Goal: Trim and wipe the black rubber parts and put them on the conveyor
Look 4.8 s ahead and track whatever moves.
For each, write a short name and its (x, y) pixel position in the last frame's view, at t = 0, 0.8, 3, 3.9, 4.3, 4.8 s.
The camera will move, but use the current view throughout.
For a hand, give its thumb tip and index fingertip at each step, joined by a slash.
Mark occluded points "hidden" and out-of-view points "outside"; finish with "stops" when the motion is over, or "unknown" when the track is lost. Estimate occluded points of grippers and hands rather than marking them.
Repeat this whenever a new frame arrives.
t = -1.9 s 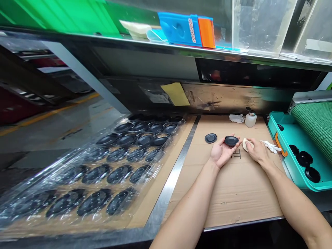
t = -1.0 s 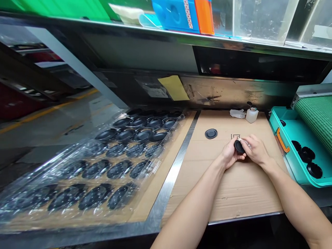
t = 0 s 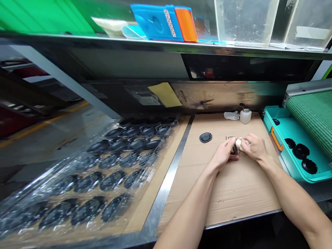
black round rubber part: (235, 149) (231, 142) hidden hidden hidden hidden
black round rubber part: hidden hidden (311, 104) (233, 139) stops
cream half-round sponge: (244, 146) (244, 146) hidden (237, 132) (234, 137) (237, 140)
small white cloth: (239, 143) (253, 136) (263, 144) stops
left hand: (238, 139)/(238, 140) (242, 147)/(231, 134) (318, 102)/(308, 101) (230, 135)/(236, 133) stops
right hand: (243, 140)/(243, 142) (254, 136)/(254, 136) unknown

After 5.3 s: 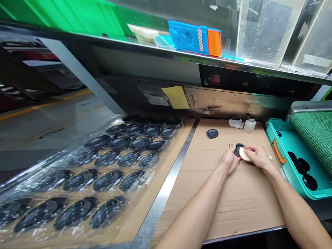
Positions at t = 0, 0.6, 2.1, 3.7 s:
cream half-round sponge: (244, 154) (241, 143) (247, 156) (247, 156)
small white cloth: (270, 158) (270, 158) (249, 145) (260, 146)
left hand: (235, 143)/(241, 143) (235, 144)/(240, 143) (230, 142)/(238, 147) (243, 150)/(234, 137)
right hand: (244, 149)/(242, 149) (242, 145)/(242, 141) (248, 145)/(248, 149) (258, 146)/(257, 146)

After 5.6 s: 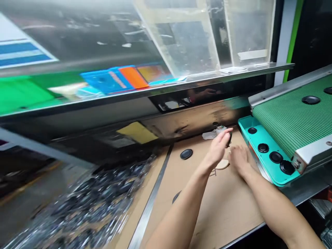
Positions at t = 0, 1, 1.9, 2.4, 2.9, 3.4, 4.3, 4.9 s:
black round rubber part: (229, 138) (201, 163) (206, 165) stops
cream half-round sponge: (222, 165) (206, 158) (210, 152) (212, 152) (215, 151) (210, 160) (212, 150) (210, 152)
left hand: (229, 135)/(233, 130) (196, 156)/(203, 160) (202, 158)/(208, 156) (200, 158)/(206, 156) (200, 158)/(207, 156) (200, 157)/(206, 153) (201, 157)/(207, 154) (199, 158)/(204, 155)
right hand: (229, 152)/(230, 149) (204, 168)/(202, 159) (207, 162)/(207, 154) (209, 158)/(210, 151) (211, 156)/(216, 148) (206, 163)/(210, 154) (208, 158)/(216, 146) (209, 156)/(212, 145)

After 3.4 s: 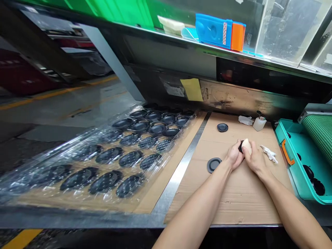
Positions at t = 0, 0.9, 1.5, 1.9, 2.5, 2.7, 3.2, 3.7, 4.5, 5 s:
black round rubber part: (242, 147) (244, 146) (242, 147) (242, 147) (239, 142) (242, 146) (248, 155) (249, 154) (246, 146) (218, 168)
cream half-round sponge: (246, 146) (251, 139) (252, 140) (246, 155) (253, 155) (253, 155) (253, 155) (253, 155) (248, 154) (248, 153)
small white cloth: (270, 154) (270, 154) (270, 154) (270, 154) (263, 146) (258, 144) (256, 151) (258, 150) (273, 157) (273, 157)
left hand: (240, 139)/(247, 139) (240, 140)/(247, 140) (237, 140)/(244, 139) (239, 141)/(245, 140) (233, 134)/(245, 139) (236, 138)/(250, 145) (247, 143)/(255, 154) (252, 143)/(254, 148) (246, 140)/(246, 145) (221, 159)/(215, 162)
right hand: (244, 148)/(247, 141) (247, 144)/(254, 137) (252, 143)/(254, 134) (246, 154)/(244, 151) (263, 146)/(261, 147) (257, 144)/(253, 145) (252, 151)/(249, 152) (255, 148)/(253, 151) (252, 150)/(251, 145) (246, 158)/(245, 151)

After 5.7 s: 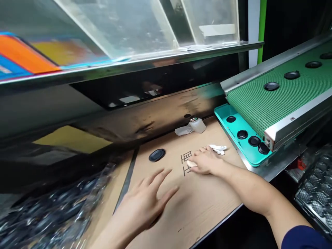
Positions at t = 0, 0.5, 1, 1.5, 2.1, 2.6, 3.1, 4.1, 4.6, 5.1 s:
black round rubber part: (254, 141) (233, 134) (207, 125) (182, 159) (180, 163) (181, 159) (181, 156) (176, 162) (187, 166) (188, 168)
cream half-round sponge: (191, 164) (190, 159) (187, 153) (185, 146) (175, 157) (171, 166) (177, 166) (192, 163) stops
small white cloth: (218, 149) (218, 149) (218, 149) (218, 149) (218, 149) (218, 149) (218, 149) (208, 145) (174, 164) (177, 165)

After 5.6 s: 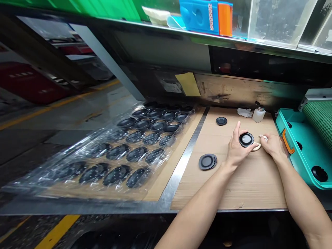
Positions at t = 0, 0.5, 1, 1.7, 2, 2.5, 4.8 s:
black round rubber part: (246, 139) (247, 140) (243, 148) (206, 153) (210, 161) (212, 161) hidden
small white cloth: (263, 138) (263, 139) (264, 139) (265, 139) (266, 140) (266, 141) (295, 149)
left hand: (255, 144)/(239, 124) (256, 145)/(243, 125) (253, 153)/(236, 130) (205, 143)/(204, 148) (213, 152)/(209, 157) (218, 172)/(216, 148) (312, 121)/(306, 116)

